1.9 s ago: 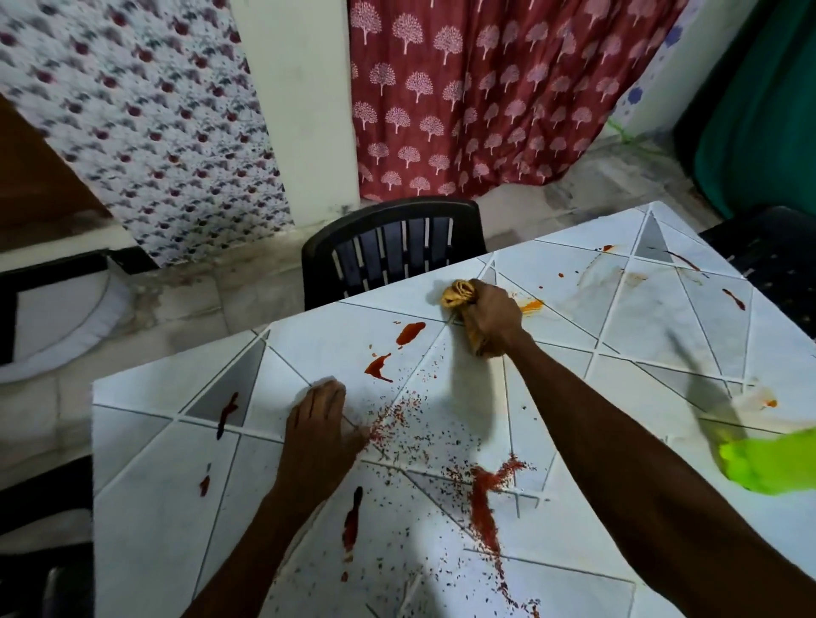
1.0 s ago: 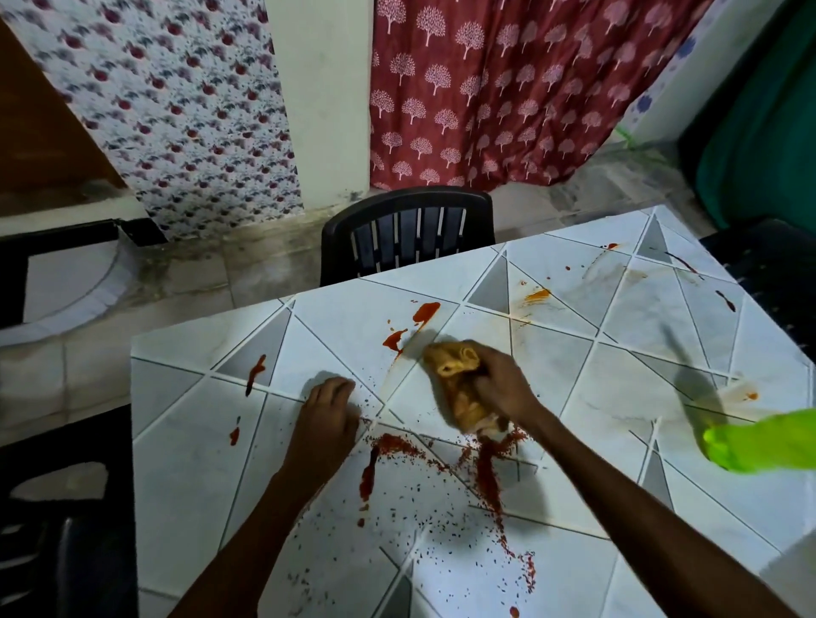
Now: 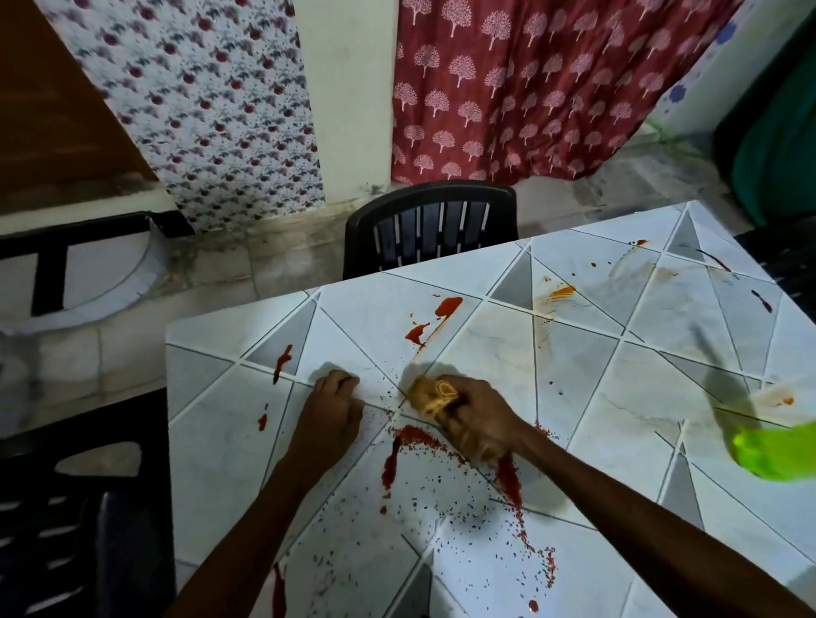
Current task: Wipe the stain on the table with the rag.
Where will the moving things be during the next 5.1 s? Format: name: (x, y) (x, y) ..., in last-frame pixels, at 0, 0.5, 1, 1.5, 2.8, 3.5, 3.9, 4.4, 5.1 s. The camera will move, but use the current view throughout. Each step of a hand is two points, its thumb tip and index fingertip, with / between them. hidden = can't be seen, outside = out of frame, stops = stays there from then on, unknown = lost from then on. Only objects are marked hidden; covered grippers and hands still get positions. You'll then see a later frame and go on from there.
yellow-orange rag: (441, 408) (368, 336) (380, 466) (587, 415) (515, 421) (394, 474) (583, 437) (609, 377) (494, 484)
red crumbs: (504, 474) (497, 475) (504, 457) (488, 474) (488, 474) (422, 520) (426, 522) (426, 522) (432, 527)
left hand: (359, 396)/(352, 384) (339, 439)/(326, 412) (334, 475)/(320, 438) (395, 452)/(384, 413) (367, 434)/(371, 409) (354, 432)/(358, 416) (445, 431)/(453, 410) (454, 438)/(466, 412) (437, 461)/(449, 430)
right hand: (447, 403)/(431, 394) (373, 349)/(367, 329) (399, 479)/(379, 451) (596, 417)/(583, 381) (523, 417)/(504, 384) (415, 492)/(390, 458) (605, 448)/(576, 399) (612, 372)/(606, 351) (513, 500)/(490, 468)

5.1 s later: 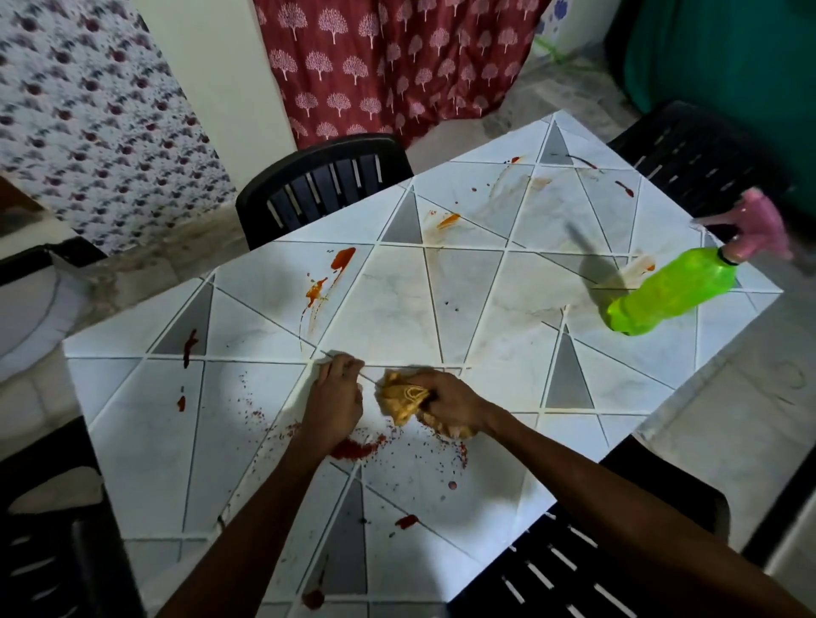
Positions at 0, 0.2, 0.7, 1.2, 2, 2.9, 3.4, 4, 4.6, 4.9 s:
yellow-orange rag: (404, 399) (461, 398) (492, 390) (369, 450) (558, 442) (399, 450) (247, 348) (197, 394) (224, 440) (186, 460)
red crumbs: (357, 449) (369, 448) (369, 448) (341, 451) (355, 445) stops
left hand: (352, 394)/(359, 366) (365, 399)/(371, 373) (361, 400)/(370, 372) (347, 405)/(359, 379) (393, 427)/(389, 392) (278, 450)/(275, 424) (174, 427)/(172, 403) (161, 448)/(152, 426) (170, 490)/(157, 460) (162, 515)/(149, 485)
right hand: (422, 407)/(399, 388) (473, 397)/(453, 372) (504, 405)/(484, 378) (374, 470)/(364, 436) (565, 461)/(544, 426) (395, 440)/(383, 409) (247, 350)/(244, 341) (212, 403)/(198, 391) (245, 438)/(228, 428) (194, 464)/(179, 452)

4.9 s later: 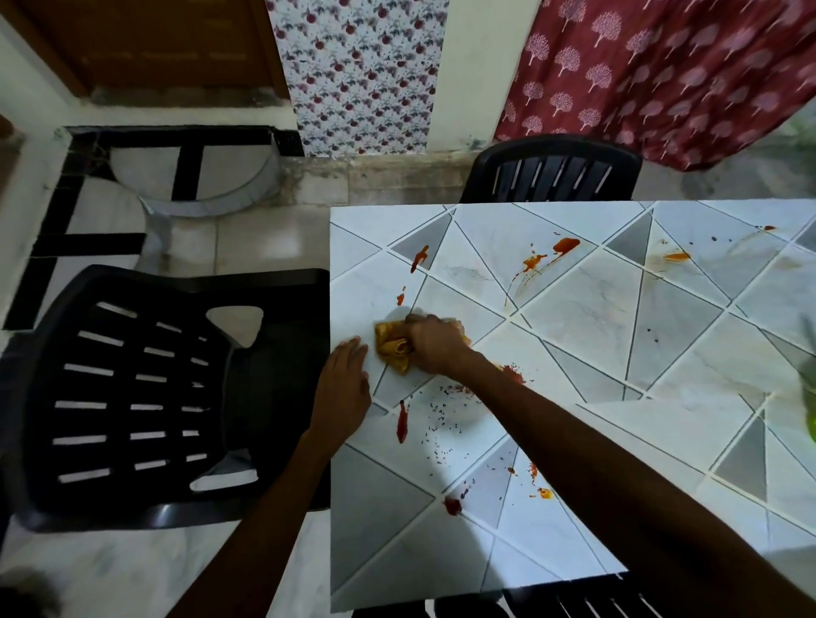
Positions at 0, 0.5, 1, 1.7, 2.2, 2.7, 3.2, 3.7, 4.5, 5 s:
yellow-orange rag: (396, 344) (465, 432) (469, 389) (429, 350) (453, 437) (515, 334) (497, 368) (487, 452) (645, 431) (540, 448)
red crumbs: (511, 380) (514, 391) (529, 434) (529, 434) (519, 400) (532, 417) (538, 440) (528, 458) (512, 485) (507, 487)
left hand: (363, 375)/(362, 348) (386, 410)/(369, 372) (384, 400)/(376, 375) (395, 381)/(383, 355) (395, 388)/(385, 365) (451, 390)/(450, 366) (450, 398)/(453, 372) (453, 403)/(456, 371) (474, 428)/(479, 399) (476, 428)/(484, 405)
right hand: (405, 350)/(391, 335) (461, 454)/(450, 434) (496, 393)/(468, 372) (436, 357)/(426, 345) (461, 455)/(443, 436) (531, 342)/(519, 321) (500, 388)/(491, 360) (493, 481)/(478, 443) (649, 439)/(641, 427) (539, 465)/(547, 435)

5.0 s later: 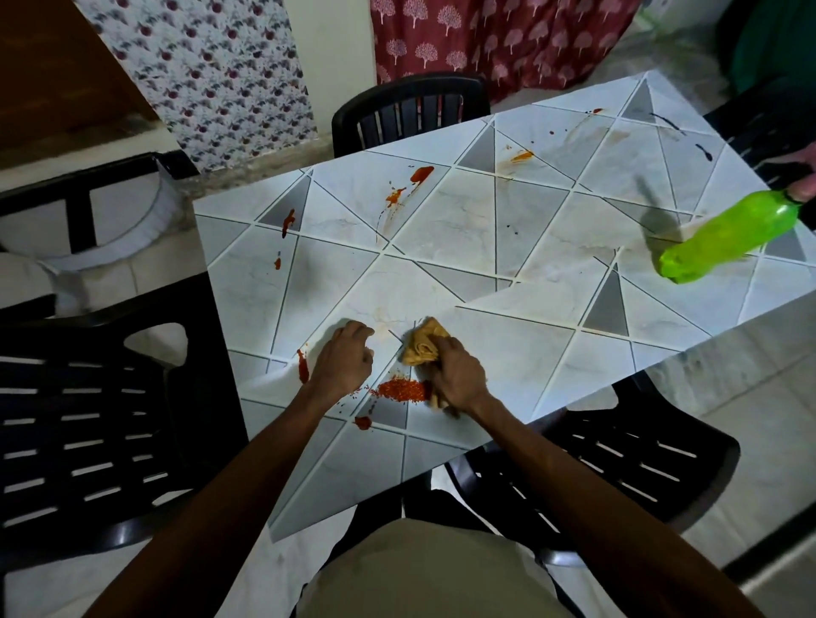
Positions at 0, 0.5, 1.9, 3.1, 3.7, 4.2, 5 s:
yellow-orange rag: (426, 349) (425, 344) (338, 381) (375, 387) (395, 369) (469, 385) (454, 343)
red crumbs: (403, 390) (395, 395) (402, 414) hidden (402, 417) stops
left hand: (366, 351)/(371, 330) (355, 359)/(358, 338) (278, 432)/(264, 408) (299, 424)/(284, 401) (315, 420)/(289, 399) (327, 445)/(304, 417) (335, 451)/(310, 433)
right hand: (425, 362)/(432, 338) (432, 341)/(422, 327) (365, 406)/(325, 395) (378, 414)/(361, 386) (402, 386)/(396, 363) (474, 392)/(469, 371) (461, 341)/(449, 325)

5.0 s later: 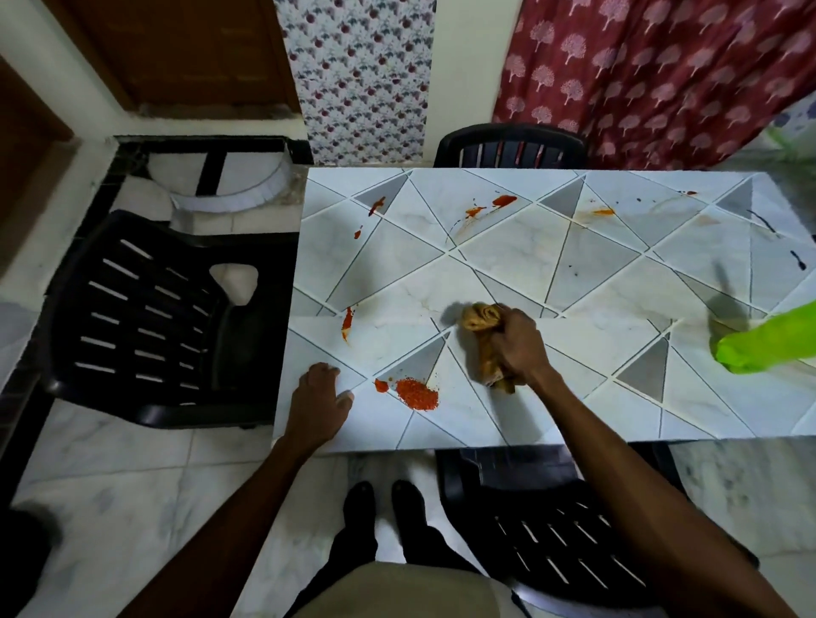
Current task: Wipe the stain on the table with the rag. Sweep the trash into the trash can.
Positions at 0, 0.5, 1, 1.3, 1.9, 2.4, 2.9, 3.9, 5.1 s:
yellow-orange rag: (486, 339) (434, 315) (442, 352) (438, 355) (437, 344) (106, 452) outside outside outside
black lined trash can: (20, 556) (20, 556) (20, 556) (20, 556) (20, 556) (20, 556) (20, 556) (39, 562) (66, 564)
left hand: (349, 399)/(334, 377) (352, 404)/(334, 376) (354, 408)/(334, 379) (354, 409)/(333, 378) (336, 397)/(325, 381) (18, 519)/(24, 508) outside outside outside
right hand: (493, 336)/(486, 324) (436, 336)/(429, 315) (446, 362)/(444, 341) (440, 371)/(444, 343) (446, 341)/(429, 313) (82, 448)/(100, 434) outside outside outside

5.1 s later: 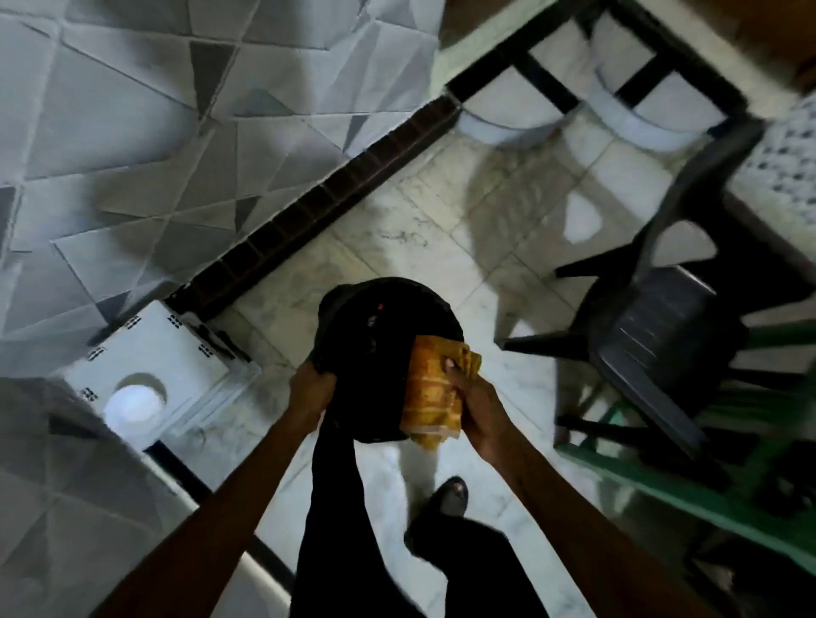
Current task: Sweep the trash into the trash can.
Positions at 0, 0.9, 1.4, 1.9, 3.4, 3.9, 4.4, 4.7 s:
yellow-orange rag: (436, 389) outside outside outside outside outside outside outside
black lined trash can: (383, 357) (570, 512) (601, 559) (655, 574) (675, 583) (670, 580) (650, 568) (658, 569)
left hand: (334, 372)/(332, 363) outside/(641, 610) outside outside outside outside outside outside
right hand: (442, 366)/(439, 367) outside outside outside outside outside outside outside

